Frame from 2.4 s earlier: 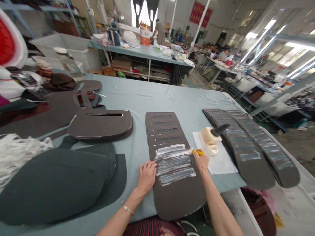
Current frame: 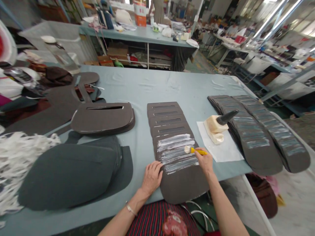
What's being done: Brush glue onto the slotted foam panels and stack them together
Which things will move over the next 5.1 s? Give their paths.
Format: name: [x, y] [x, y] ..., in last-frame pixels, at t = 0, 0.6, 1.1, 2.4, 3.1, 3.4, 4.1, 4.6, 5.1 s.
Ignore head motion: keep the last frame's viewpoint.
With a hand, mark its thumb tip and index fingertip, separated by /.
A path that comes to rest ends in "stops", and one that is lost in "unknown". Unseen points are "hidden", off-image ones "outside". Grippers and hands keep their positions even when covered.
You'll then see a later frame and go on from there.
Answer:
yellow-handled glue brush: [196, 151] [205, 154] [202, 150] [217, 138] [190, 124] [175, 127] [187, 128] [164, 131] [175, 126]
left hand: [161, 172]/[163, 165] [162, 172]/[164, 166] [161, 172]/[164, 166] [147, 140]/[147, 141] [155, 136]/[156, 132] [155, 136]/[156, 132] [155, 140]/[156, 138] [154, 141]/[156, 138] [155, 135]/[156, 133]
right hand: [196, 151]/[196, 150] [201, 154]/[200, 155] [200, 149]/[199, 150] [216, 136]/[216, 137] [189, 123]/[189, 124] [175, 126]/[175, 126] [186, 127]/[186, 128] [167, 129]/[166, 130] [175, 126]/[175, 127]

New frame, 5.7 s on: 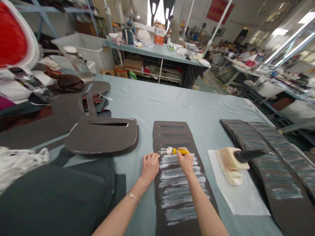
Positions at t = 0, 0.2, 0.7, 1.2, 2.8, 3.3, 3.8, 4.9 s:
yellow-handled glue brush: [178, 151] [201, 151] [187, 152] [168, 146] [265, 192] [258, 195] [184, 139] [191, 133]
left hand: [157, 160]/[161, 156] [157, 160]/[161, 156] [157, 161]/[161, 156] [157, 153]/[159, 152] [149, 149]/[147, 157] [147, 150]/[148, 150] [157, 144]/[159, 141] [155, 138]/[157, 138]
right hand: [179, 151]/[178, 151] [201, 151]/[201, 150] [186, 152]/[185, 152] [170, 146]/[169, 145] [269, 189]/[262, 194] [263, 195]/[259, 196] [185, 138]/[185, 138] [194, 132]/[192, 133]

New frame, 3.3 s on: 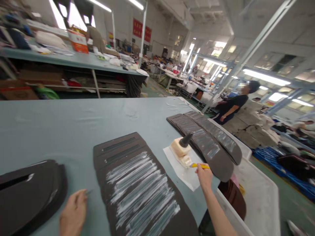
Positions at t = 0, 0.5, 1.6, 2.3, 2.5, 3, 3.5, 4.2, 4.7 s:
yellow-handled glue brush: [198, 166] [130, 153] [139, 142] [113, 141] [135, 134] [129, 135] [130, 133] [104, 136] [134, 128]
left hand: [84, 192]/[88, 190] [99, 175]/[101, 170] [95, 169]/[98, 167] [94, 159]/[97, 155] [94, 159]/[97, 155] [94, 159]/[98, 154] [91, 153]/[94, 150] [92, 155]/[95, 150] [94, 154]/[96, 150]
right hand: [200, 164]/[199, 166] [130, 152]/[132, 151] [141, 140]/[141, 141] [116, 139]/[117, 139] [133, 132]/[134, 133] [128, 135]/[128, 136] [129, 130]/[131, 132] [104, 134]/[105, 134] [133, 127]/[133, 127]

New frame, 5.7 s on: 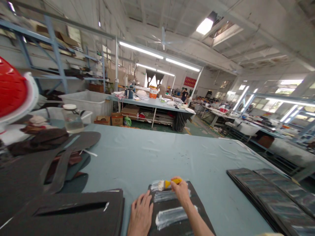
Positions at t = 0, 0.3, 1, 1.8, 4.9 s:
yellow-handled glue brush: [169, 184] [203, 187] [167, 193] [161, 183] [209, 219]
left hand: [149, 205]/[153, 196] [150, 206]/[151, 194] [151, 221]/[155, 212] [151, 206]/[155, 199] unknown
right hand: [174, 182]/[172, 181] [205, 186]/[203, 186] [169, 193]/[167, 192] [167, 183]/[165, 181] [210, 217]/[207, 216]

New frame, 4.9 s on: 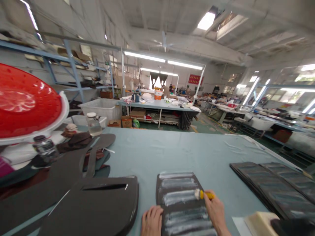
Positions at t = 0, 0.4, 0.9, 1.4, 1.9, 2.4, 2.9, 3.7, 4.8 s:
yellow-handled glue brush: [204, 195] [189, 199] [200, 195] [190, 200] [216, 199] [201, 194] [174, 194] [187, 213] [229, 222]
right hand: [205, 192]/[203, 193] [191, 198]/[190, 198] [202, 193]/[200, 193] [192, 200]/[190, 200] [216, 197]/[214, 197] [201, 194]/[199, 195] [178, 192]/[177, 193] [186, 215]/[183, 216] [230, 221]/[227, 221]

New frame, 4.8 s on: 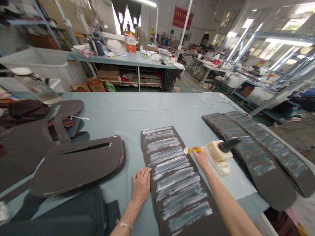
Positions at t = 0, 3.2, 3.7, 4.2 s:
yellow-handled glue brush: [193, 150] [201, 204] [187, 217] [180, 235]
right hand: [193, 150]/[192, 150] [202, 203]/[198, 198] [189, 221]/[187, 215] [185, 233]/[182, 230]

